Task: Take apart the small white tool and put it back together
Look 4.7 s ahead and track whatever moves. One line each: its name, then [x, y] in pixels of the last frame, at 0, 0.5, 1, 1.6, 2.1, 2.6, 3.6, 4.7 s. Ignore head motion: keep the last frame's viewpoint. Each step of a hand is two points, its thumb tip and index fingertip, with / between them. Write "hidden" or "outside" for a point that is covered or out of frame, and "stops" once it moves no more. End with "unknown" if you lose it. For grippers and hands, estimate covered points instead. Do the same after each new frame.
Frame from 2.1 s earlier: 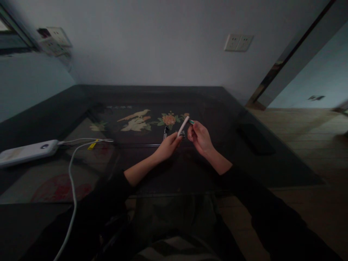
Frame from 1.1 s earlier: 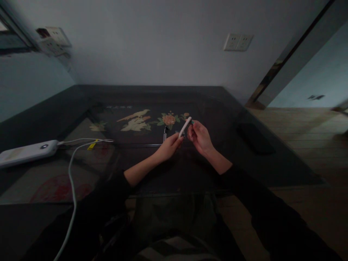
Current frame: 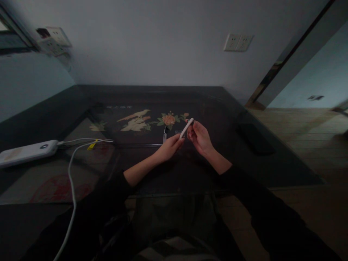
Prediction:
small white stapler: [186, 128] [183, 126] [188, 129] [183, 127] [187, 129] [185, 127] [188, 130] [178, 124]
left hand: [185, 139]/[183, 144] [182, 137]/[179, 142] [185, 140]/[184, 145] [181, 137]/[179, 142] [185, 140]/[183, 145] [184, 138]/[181, 143] [186, 141]/[184, 146] [178, 135]/[176, 132]
right hand: [194, 122]/[187, 123] [193, 122]/[190, 127] [193, 122]/[187, 123] [193, 122]/[190, 127] [193, 122]/[188, 123] [194, 122]/[189, 127] [193, 122]/[187, 123] [187, 125]/[182, 131]

